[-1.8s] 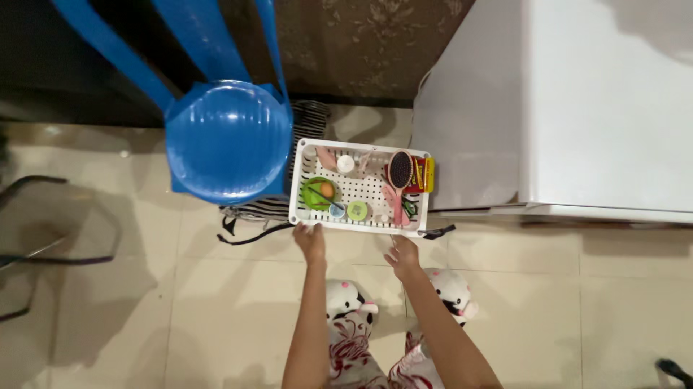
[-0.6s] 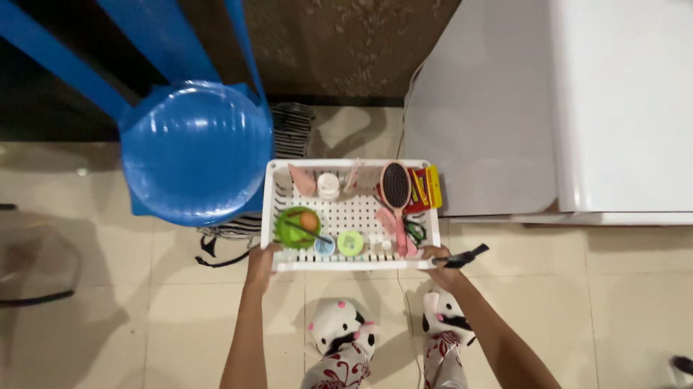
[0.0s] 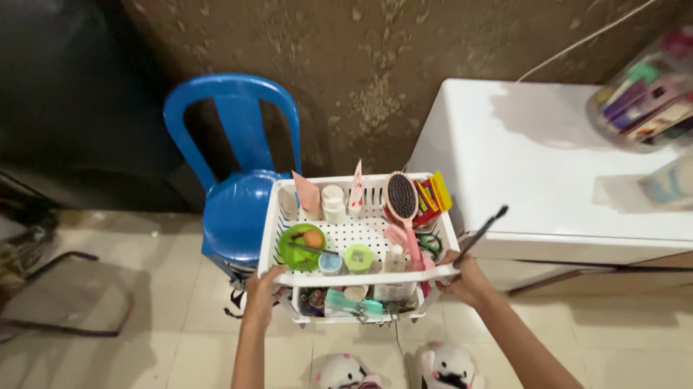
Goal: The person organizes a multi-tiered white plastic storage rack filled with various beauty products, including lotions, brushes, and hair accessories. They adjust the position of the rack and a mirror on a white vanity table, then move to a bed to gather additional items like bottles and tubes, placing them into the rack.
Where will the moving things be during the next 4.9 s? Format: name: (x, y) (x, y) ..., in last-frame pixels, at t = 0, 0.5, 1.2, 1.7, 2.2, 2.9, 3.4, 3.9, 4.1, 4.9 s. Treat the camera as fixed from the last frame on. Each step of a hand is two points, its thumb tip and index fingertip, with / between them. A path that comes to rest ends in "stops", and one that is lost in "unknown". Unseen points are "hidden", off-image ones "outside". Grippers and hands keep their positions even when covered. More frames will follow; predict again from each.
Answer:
white two-tier plastic rack: (355, 243) (411, 185) (688, 21) outside outside (692, 53) outside outside outside outside
left hand: (280, 267)/(282, 266) (286, 149)/(290, 151) outside outside outside outside outside outside outside outside
right hand: (448, 256)/(448, 263) (574, 143)/(548, 148) outside outside outside outside outside outside outside outside

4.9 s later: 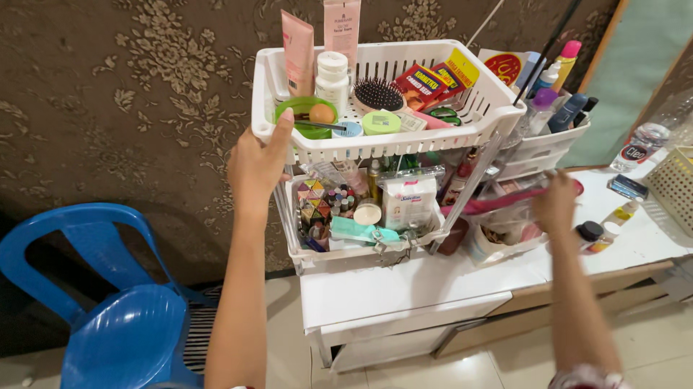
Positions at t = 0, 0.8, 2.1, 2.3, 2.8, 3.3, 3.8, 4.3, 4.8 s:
white two-tier plastic rack: (377, 157) (380, 151) (372, 152) (371, 153) (365, 150) (366, 148) (366, 146) (372, 145) (375, 144)
pink cartoon zipper pouch: (514, 199) (553, 203) stops
small maroon purse: (453, 236) (453, 236) (453, 236) (453, 236) (457, 238) (471, 241) (486, 240) stops
clear lidded accessory box: (507, 236) (507, 236) (507, 236) (507, 236) (507, 236) (543, 243) (549, 260) stops
left hand: (289, 115)/(281, 127) (265, 203)/(254, 178) (314, 236)/(292, 222) (312, 236)/(294, 224) (309, 231)/(292, 221) (309, 227)/(292, 219) (313, 227)/(292, 218) (322, 228)/(298, 218) (322, 227)/(298, 219)
right hand: (543, 190)/(546, 169) (373, 251)/(388, 229) (368, 246)/(384, 226) (394, 247)/(398, 232) (462, 249)/(466, 248) (472, 240)/(461, 240) (433, 237)/(436, 234) (433, 228)/(436, 226) (435, 227)/(437, 228)

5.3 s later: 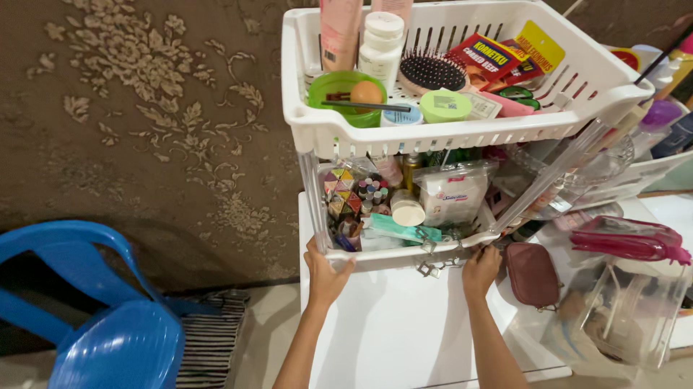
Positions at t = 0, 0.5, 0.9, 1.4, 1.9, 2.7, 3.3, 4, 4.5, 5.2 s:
left hand: (355, 260)/(320, 234) (336, 269)/(322, 254) (358, 294)/(336, 276) (431, 337)/(417, 317) outside/(436, 363) outside outside outside outside outside
right hand: (479, 251)/(481, 249) (477, 249)/(480, 249) (471, 272)/(497, 254) (456, 328)/(459, 306) (470, 384)/(472, 356) outside outside outside outside outside

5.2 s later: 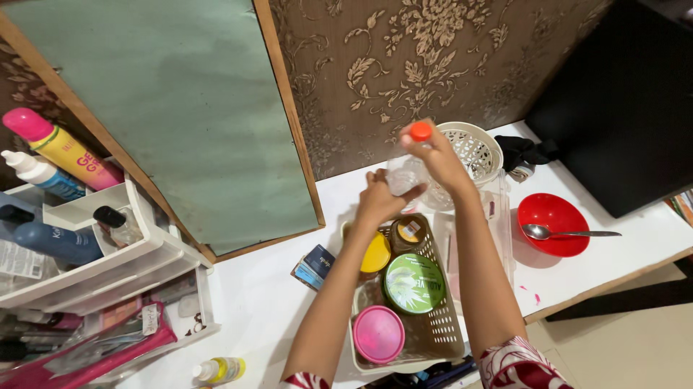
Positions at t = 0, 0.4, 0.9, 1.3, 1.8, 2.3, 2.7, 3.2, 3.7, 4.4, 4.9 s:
wood-framed mirror with green back: (184, 113) (184, 113) (184, 113) (217, 109) (290, 88) (304, 79) stops
white drawer organizer with bottles: (97, 265) (97, 265) (97, 265) (97, 265) (97, 265) (97, 265) (99, 257) (101, 257) (124, 243) (161, 233) (158, 228)
left hand: (426, 189)/(384, 171) (386, 187)/(370, 169) (179, 161)/(110, 153) (182, 144)/(109, 144) (248, 132)/(189, 119) (179, 212)/(138, 213) (83, 264)/(54, 288) (107, 250)/(57, 284) (128, 243)/(78, 271) (171, 241)/(136, 247) (34, 329)/(6, 312)
right hand: (406, 141)/(406, 135) (401, 135)/(421, 101) (278, 130)/(300, 106) (298, 118)/(297, 112) (351, 97)/(355, 87) (229, 165)/(225, 155) (129, 193)/(148, 182) (131, 197)/(150, 206) (157, 191)/(171, 202) (188, 176)/(202, 188) (185, 174)/(200, 183)

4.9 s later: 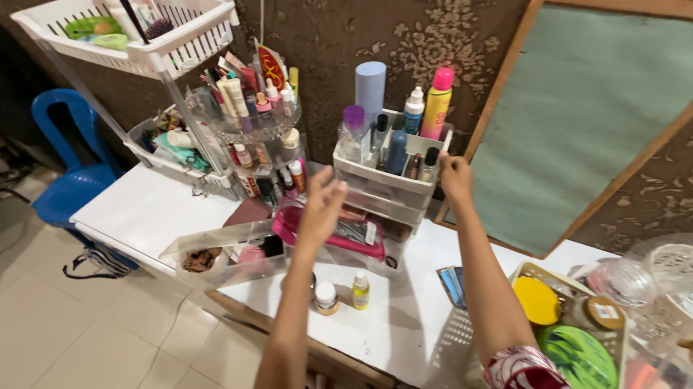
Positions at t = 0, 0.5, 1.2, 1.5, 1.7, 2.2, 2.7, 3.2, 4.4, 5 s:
pink cartoon zipper pouch: (334, 231) (334, 231) (334, 231) (334, 231) (334, 231) (334, 231) (334, 231) (312, 228) (448, 282) (436, 284)
round clear cosmetics carousel: (258, 135) (264, 143) (263, 139) (279, 139) (280, 139) (278, 136) (271, 137) stops
left hand: (341, 187)/(328, 169) (241, 159)/(239, 160) (253, 161)/(232, 161) (264, 165)/(246, 161) (268, 167)/(246, 162) (273, 167)/(244, 164) (264, 172)/(257, 165) (279, 204)/(278, 198) (435, 316)/(434, 287) (438, 350)/(432, 321)
right hand: (444, 153)/(444, 166) (294, 141)/(303, 134) (277, 131)/(302, 125) (291, 131)/(316, 125) (297, 131)/(319, 124) (299, 130)/(321, 124) (303, 153)/(319, 142) (370, 255)/(371, 236) (444, 329)/(450, 324) (446, 344)/(437, 341)

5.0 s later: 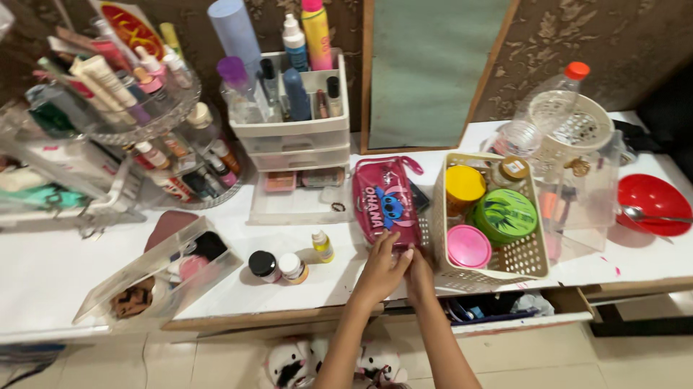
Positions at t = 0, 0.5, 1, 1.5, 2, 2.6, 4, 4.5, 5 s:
clear lidded accessory box: (162, 276) (162, 276) (162, 276) (155, 256) (169, 232) (160, 245) (159, 250) stops
left hand: (409, 253)/(395, 233) (267, 244)/(267, 222) (30, 314)/(27, 300) (97, 292)/(92, 274) (116, 268)/(100, 252) (112, 266)/(90, 252) (62, 366)/(73, 347) outside outside
right hand: (412, 248)/(404, 249) (337, 247)/(345, 236) (176, 287)/(182, 276) (184, 259)/(200, 251) (189, 267)/(202, 240) (216, 295)/(218, 275) (163, 352)/(160, 337) outside outside

